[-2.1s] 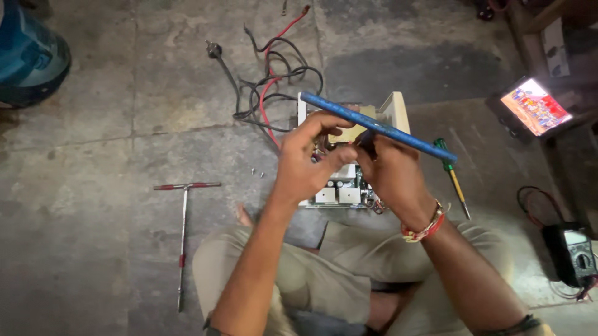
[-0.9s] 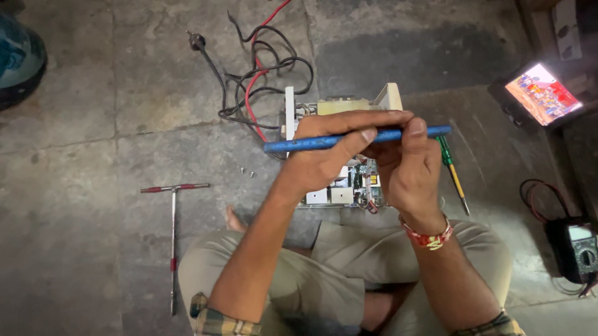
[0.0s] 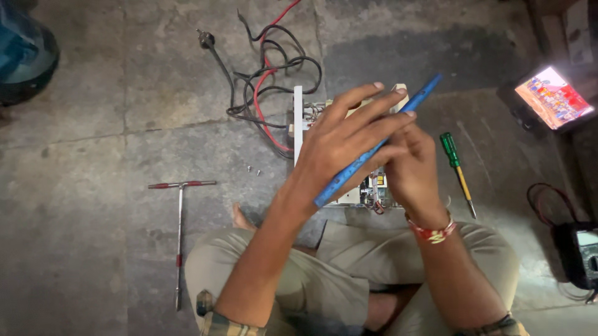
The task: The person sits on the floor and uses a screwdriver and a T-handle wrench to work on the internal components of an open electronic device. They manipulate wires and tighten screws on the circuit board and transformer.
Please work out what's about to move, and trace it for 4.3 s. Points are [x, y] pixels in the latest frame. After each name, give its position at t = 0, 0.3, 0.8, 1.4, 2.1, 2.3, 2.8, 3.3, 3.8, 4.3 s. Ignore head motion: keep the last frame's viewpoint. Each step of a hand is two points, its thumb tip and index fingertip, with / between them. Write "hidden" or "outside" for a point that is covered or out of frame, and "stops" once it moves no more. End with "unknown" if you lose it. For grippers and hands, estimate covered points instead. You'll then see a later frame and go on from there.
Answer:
blue T-handle socket wrench: [376, 147] [386, 144] [386, 141] [393, 144] [377, 145] [382, 146] [386, 156] [397, 154] [383, 155] [386, 153]
left hand: [400, 148]/[406, 114] [371, 162]/[398, 128] [377, 149]/[378, 134] [380, 151]/[392, 144] [383, 156]/[379, 124] [375, 169]/[401, 139] [372, 162]/[380, 149] [379, 167]/[392, 154] [383, 194]/[369, 112] [324, 175]/[331, 161]
right hand: [396, 129]/[377, 121] [364, 168]/[365, 156] [358, 174]/[359, 157] [364, 167]/[362, 158] [359, 174]/[361, 159] [360, 173]/[360, 163] [358, 173]/[354, 164] [362, 175]/[359, 170] [356, 175]/[353, 164] [355, 164]/[360, 160]

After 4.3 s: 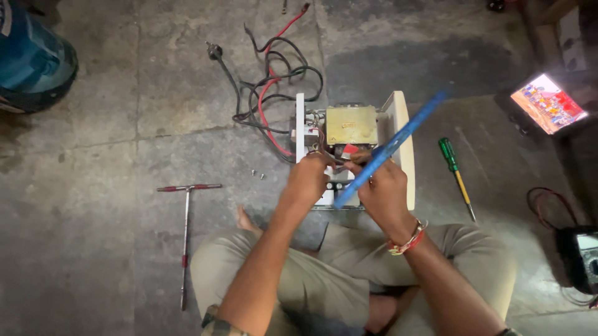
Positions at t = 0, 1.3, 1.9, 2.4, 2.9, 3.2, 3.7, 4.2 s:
blue T-handle socket wrench: [381, 155] [390, 152] [393, 151] [500, 129] [452, 108] [423, 130] [417, 138] [419, 143]
left hand: [324, 177]/[331, 164] [330, 175]/[329, 174] [328, 174]/[327, 174] [244, 158]/[238, 158] [240, 168]/[236, 164] [269, 141]/[267, 133] [332, 166]/[331, 163] [306, 146]/[304, 140]
right hand: [352, 165]/[356, 162] [360, 170]/[380, 182] [365, 169]/[382, 177] [434, 161]/[436, 155] [450, 128]/[450, 128] [424, 147]/[427, 149] [416, 150]/[424, 151] [417, 154]/[422, 153]

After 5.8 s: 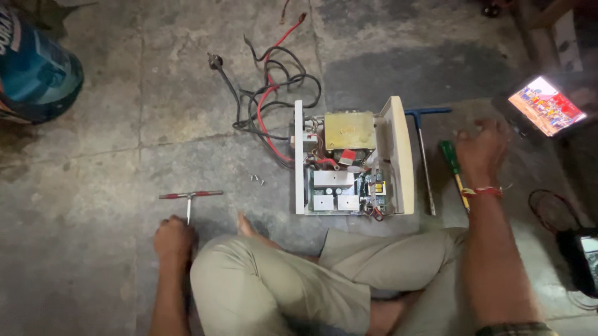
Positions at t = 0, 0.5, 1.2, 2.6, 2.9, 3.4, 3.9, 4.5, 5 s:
silver T-handle wrench with red tape: [189, 222] [161, 214] [301, 63] [366, 131] [356, 133] [358, 143] [357, 142] [334, 132] [338, 130]
left hand: [191, 225]/[178, 223] [169, 216]/[160, 216] [320, 107]/[313, 95] [327, 133]/[331, 118] [328, 132]/[330, 121] [329, 142]/[333, 138] [323, 142]/[330, 138] [328, 139]/[320, 131] [334, 142]/[330, 127]
right hand: [463, 133]/[477, 124] [470, 128]/[475, 121] [342, 141]/[343, 112] [344, 160]/[346, 143] [340, 158]/[342, 146] [342, 162]/[347, 153] [343, 163]/[339, 147] [382, 125]/[374, 121] [318, 189]/[345, 111]

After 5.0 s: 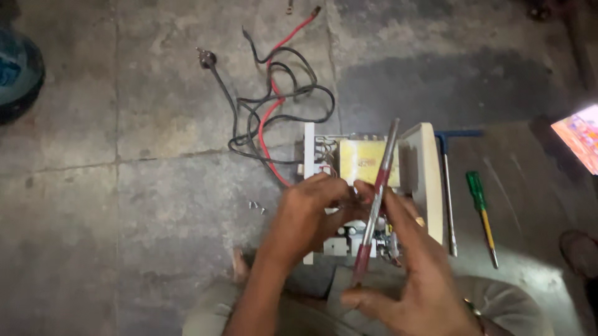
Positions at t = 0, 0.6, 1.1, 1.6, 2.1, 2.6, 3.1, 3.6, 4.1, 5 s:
silver T-handle wrench with red tape: [372, 207] [335, 212] [342, 201] [330, 219] [342, 196] [361, 210] [351, 220] [330, 224] [334, 227] [312, 214]
left hand: [363, 213]/[360, 196] [341, 221]/[369, 183] [334, 207]/[350, 191] [341, 213]/[348, 208] [328, 213]/[340, 207] [335, 227]/[344, 216] [338, 218]/[339, 215] [323, 208]/[339, 217] [306, 212]/[336, 225] [315, 203]/[332, 203]
right hand: [345, 296]/[387, 190] [359, 269]/[360, 219] [401, 211]/[387, 195] [406, 191]/[398, 176] [412, 194]/[405, 181] [405, 201]/[401, 188] [403, 199]/[398, 188] [403, 196]/[397, 187] [410, 198]/[402, 189] [409, 199]/[403, 187]

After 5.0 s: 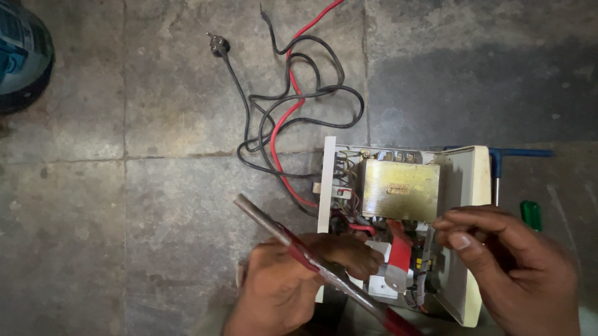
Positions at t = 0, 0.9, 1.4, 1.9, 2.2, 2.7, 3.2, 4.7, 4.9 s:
silver T-handle wrench with red tape: [329, 274] [385, 232] [410, 225] [407, 207] [404, 220] [382, 218] [414, 203] [422, 207] [384, 213]
left hand: [334, 259]/[358, 263] [369, 238]/[385, 222] [377, 231]/[404, 221] [396, 243]/[396, 211] [372, 274]/[414, 265] [396, 269]/[375, 234] [383, 235]/[387, 218] [403, 259]/[400, 234] [390, 246]/[384, 222]
right hand: [459, 238]/[452, 220] [410, 256]/[409, 230] [397, 251]/[397, 228] [372, 243]/[375, 222] [377, 230]/[380, 222] [371, 242]/[375, 228] [370, 237]/[366, 219] [384, 229]/[391, 223] [376, 239]/[375, 224]

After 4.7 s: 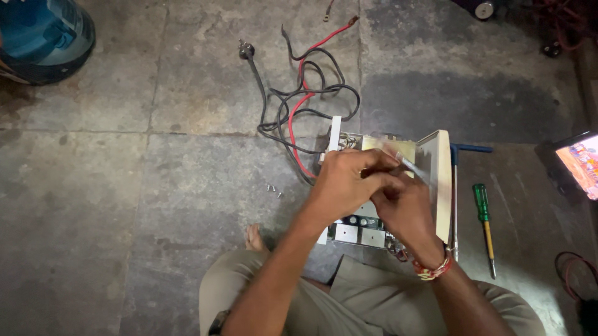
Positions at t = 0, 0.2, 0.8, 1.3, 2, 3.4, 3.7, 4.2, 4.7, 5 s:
silver T-handle wrench with red tape: [404, 163] [378, 167] [384, 152] [391, 170] [424, 173] [444, 141] [431, 148] stops
left hand: [395, 177]/[394, 159] [386, 172]/[383, 156] [375, 168]/[375, 156] [368, 183]/[394, 170] [347, 160]/[353, 148] [355, 203]/[359, 189] [357, 200]/[351, 196] [350, 198]/[344, 182] [377, 209]/[352, 194] [377, 209]/[355, 189]
right hand: [376, 190]/[381, 186] [372, 190]/[371, 179] [364, 187]/[369, 172] [373, 191]/[368, 176] [380, 185]/[377, 176] [446, 156]/[449, 148] [461, 163]/[462, 154] [477, 209]/[482, 201] [464, 203]/[465, 196] [461, 203]/[464, 194]

